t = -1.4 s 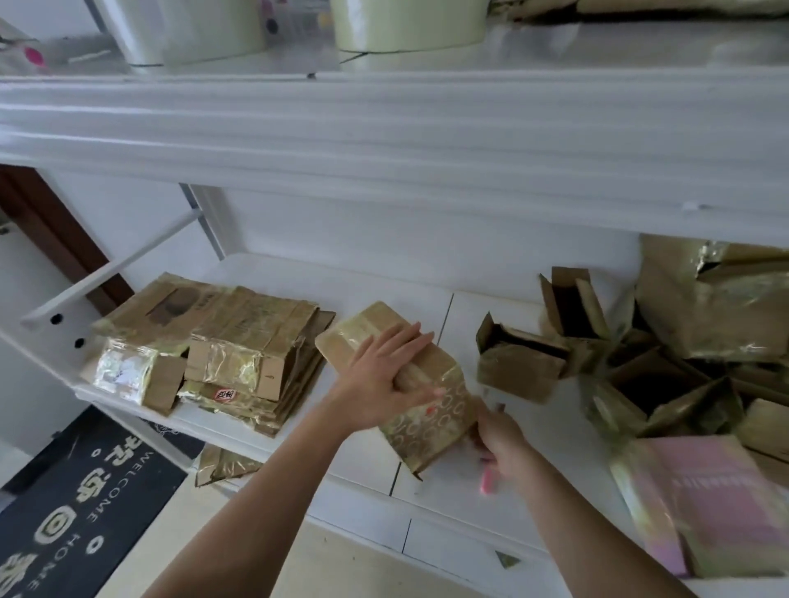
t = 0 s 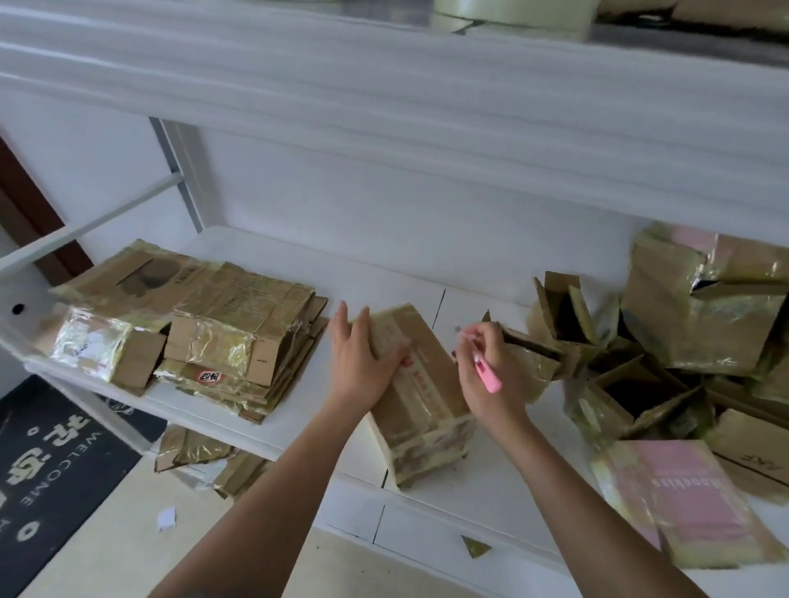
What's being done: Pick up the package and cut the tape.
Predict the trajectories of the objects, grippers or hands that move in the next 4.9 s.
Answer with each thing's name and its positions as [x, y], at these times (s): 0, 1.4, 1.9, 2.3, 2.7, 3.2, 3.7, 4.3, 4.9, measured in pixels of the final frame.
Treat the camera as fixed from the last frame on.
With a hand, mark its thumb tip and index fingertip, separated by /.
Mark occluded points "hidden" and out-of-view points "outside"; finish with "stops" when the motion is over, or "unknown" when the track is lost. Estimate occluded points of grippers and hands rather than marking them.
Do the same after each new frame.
brown printed cardboard box: [417, 395] [420, 397] [416, 390] [419, 388] [444, 388] stops
pink utility knife: [482, 366] [436, 341] [489, 408] [566, 451] [594, 442] [575, 420] [566, 413] [568, 432] [577, 464]
left hand: [407, 340]/[360, 306] [383, 338]/[345, 320] [384, 336]/[352, 312] [379, 331]/[349, 309] [401, 351]/[382, 323] [468, 361]/[466, 330] stops
right hand: [459, 335]/[462, 343] [410, 328]/[410, 333] [450, 395]/[457, 408] [502, 426]/[506, 440] [571, 408]/[559, 423] [548, 386]/[549, 387] [539, 384]/[536, 382] [542, 398]/[542, 397] [538, 430]/[538, 439]

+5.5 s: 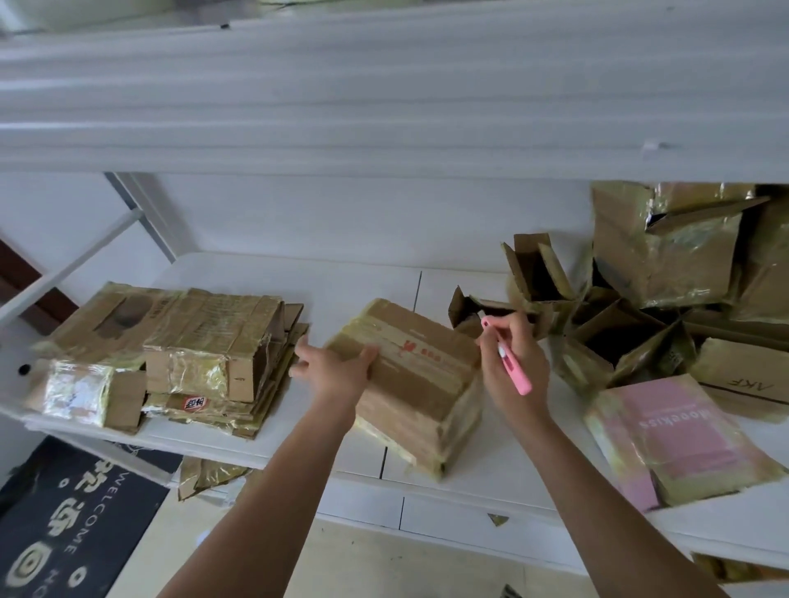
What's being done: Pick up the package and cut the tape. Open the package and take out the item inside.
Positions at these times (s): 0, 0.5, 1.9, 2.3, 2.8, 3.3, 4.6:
brown printed cardboard box: [407, 382] [393, 400] [399, 400] [400, 400] [389, 395] [371, 385] [380, 374]
pink utility knife: [507, 356] [525, 368] [528, 374] [539, 402] [576, 406] [504, 428] [495, 431]
left hand: [376, 345]/[312, 340] [443, 396]/[406, 315] [450, 407]/[434, 337] [451, 409]/[435, 337] [440, 377]/[409, 320] [360, 335]/[356, 311] [362, 335]/[334, 304]
right hand: [487, 328]/[490, 329] [500, 339]/[497, 336] [492, 356]/[489, 365] [498, 384]/[499, 393] [523, 384]/[525, 394] [526, 421]/[526, 396] [367, 345]/[401, 309]

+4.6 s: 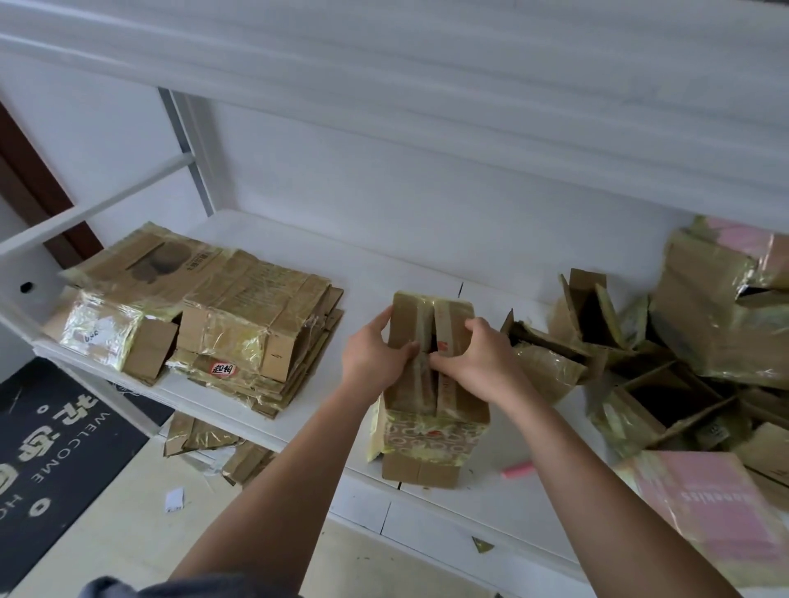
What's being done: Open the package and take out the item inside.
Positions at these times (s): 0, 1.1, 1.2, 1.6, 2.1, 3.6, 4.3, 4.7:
brown printed cardboard box: [429, 385] [435, 391] [434, 391] [421, 381] [432, 364] [416, 385] [419, 424] [419, 422]
left hand: [418, 340]/[392, 301] [435, 349]/[396, 315] [427, 342]/[394, 310] [368, 331]/[375, 337] [396, 292]/[379, 309] [374, 387]/[352, 383] [376, 447]/[371, 404] [363, 417]/[347, 375]
right hand: [425, 353]/[462, 322] [460, 367]/[486, 346] [461, 368]/[487, 346] [464, 378]/[483, 355] [476, 342]/[503, 280] [509, 426]/[479, 401] [450, 441]/[447, 406] [443, 448]/[444, 412]

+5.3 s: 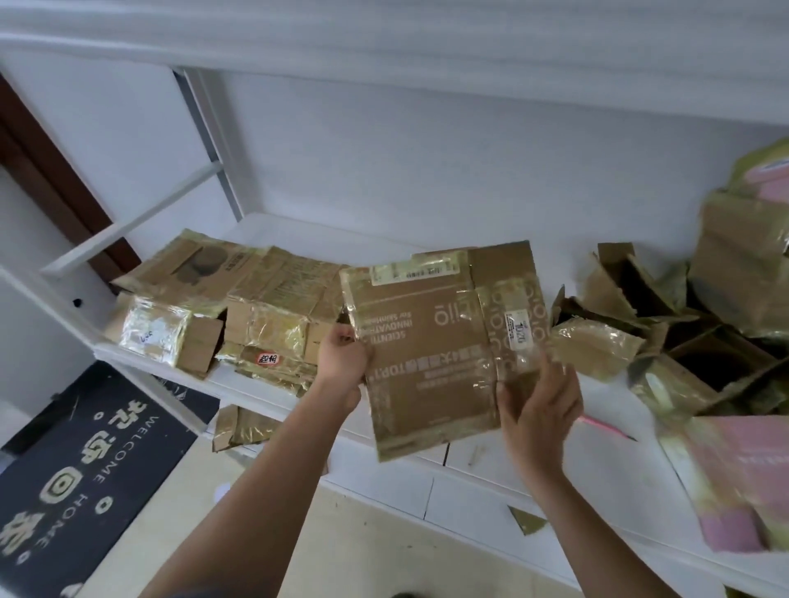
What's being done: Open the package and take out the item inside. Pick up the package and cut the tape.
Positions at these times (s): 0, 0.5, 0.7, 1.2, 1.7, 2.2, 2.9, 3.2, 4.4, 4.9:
brown printed cardboard box: [444, 348] [372, 310] [332, 303] [152, 271] [168, 297] [183, 303] [187, 306] [189, 307] [170, 297] [170, 297]
small taped cardboard box: [451, 282] [451, 282] [451, 282] [451, 282] [451, 282] [451, 282] [451, 282] [451, 282] [452, 277] [469, 289]
left hand: [364, 350]/[361, 338] [294, 374]/[292, 362] [237, 362]/[197, 350] [102, 300]/[61, 286] [130, 323]/[100, 305] [173, 330]/[182, 300] [176, 306]/[185, 301] [178, 300]/[182, 278] [284, 257]/[284, 260] [365, 283]/[356, 278]
right hand: [498, 386]/[545, 355] [420, 352]/[459, 307] [382, 336]/[416, 286] [206, 273]/[229, 242] [222, 309]/[239, 282] [181, 347]/[211, 301] [203, 289]/[224, 270] [212, 293]/[238, 273] [356, 278]/[366, 270] [422, 302]/[403, 250]

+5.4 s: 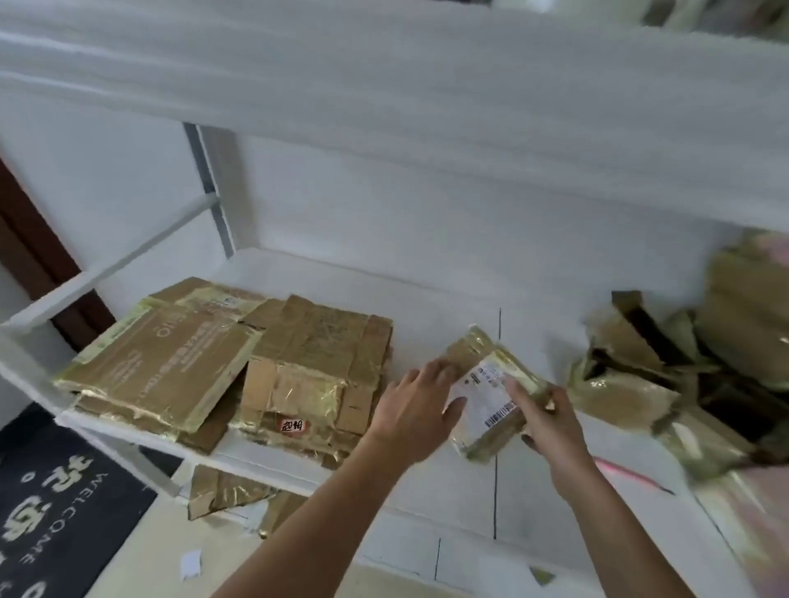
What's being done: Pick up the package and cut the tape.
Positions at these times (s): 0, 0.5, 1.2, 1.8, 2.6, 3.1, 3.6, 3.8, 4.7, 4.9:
pink utility knife: [629, 475] [629, 475] [604, 411] [571, 417] [601, 436] [573, 442] [584, 466] [602, 488] [689, 496] [673, 498]
small taped cardboard box: [489, 393] [491, 452] [499, 453] [500, 459] [522, 462] [513, 463] stops
left hand: [463, 393]/[458, 363] [505, 440]/[488, 452] [547, 450]/[501, 422] [537, 450]/[500, 400] [534, 449]/[512, 415] [530, 449]/[511, 416] [528, 448]/[517, 417] [528, 450]/[520, 419] [544, 451]/[503, 428] [569, 459]/[562, 420]
right hand: [504, 378]/[522, 383] [559, 451]/[555, 432] [608, 405]/[624, 414] [566, 407]/[572, 420] [585, 425]/[575, 423] [564, 432]/[564, 438] [579, 455]/[584, 461] [597, 476]/[608, 488] [699, 479]/[694, 483] [685, 476]/[677, 479]

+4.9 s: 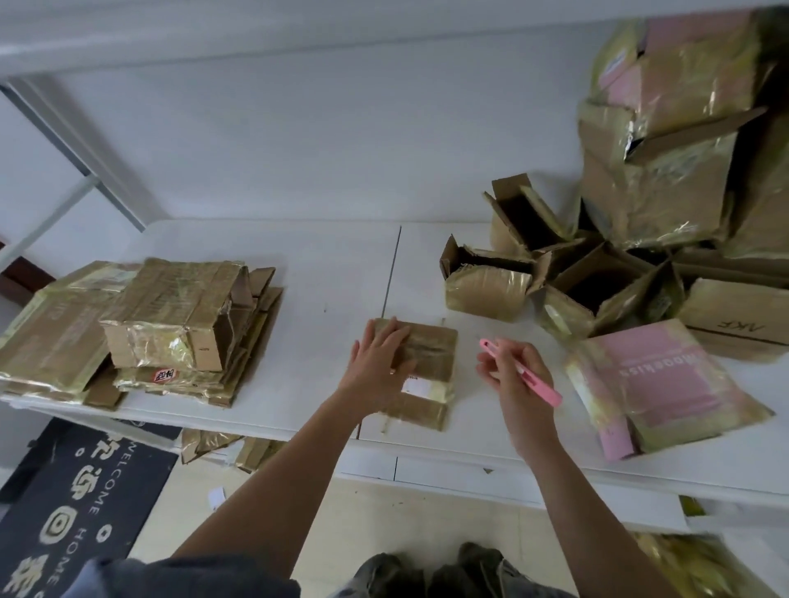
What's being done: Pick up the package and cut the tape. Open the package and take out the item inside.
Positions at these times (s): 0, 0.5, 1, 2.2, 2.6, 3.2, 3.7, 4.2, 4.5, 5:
pink utility knife: [520, 372] [502, 377] [501, 382] [476, 370] [485, 378] [484, 353] [487, 344] [514, 360] [487, 384] [465, 377]
small taped cardboard box: [411, 371] [412, 372] [411, 371] [404, 373] [385, 374] [404, 378] [406, 379] [408, 380] [366, 375] [346, 378]
left hand: [409, 356]/[408, 322] [418, 363]/[404, 327] [419, 369]/[404, 328] [395, 366]/[370, 325] [414, 384]/[382, 329] [408, 396]/[415, 340] [416, 392]/[404, 336] [415, 387]/[403, 332] [373, 350]/[340, 342] [340, 362]/[334, 384]
right hand: [496, 349]/[491, 354] [476, 349]/[474, 359] [476, 353]/[473, 366] [460, 342]/[463, 351] [466, 350]/[466, 354] [452, 340]/[452, 349] [452, 338]/[454, 350] [477, 353]/[484, 363] [484, 372]/[479, 359] [357, 353]/[362, 329]

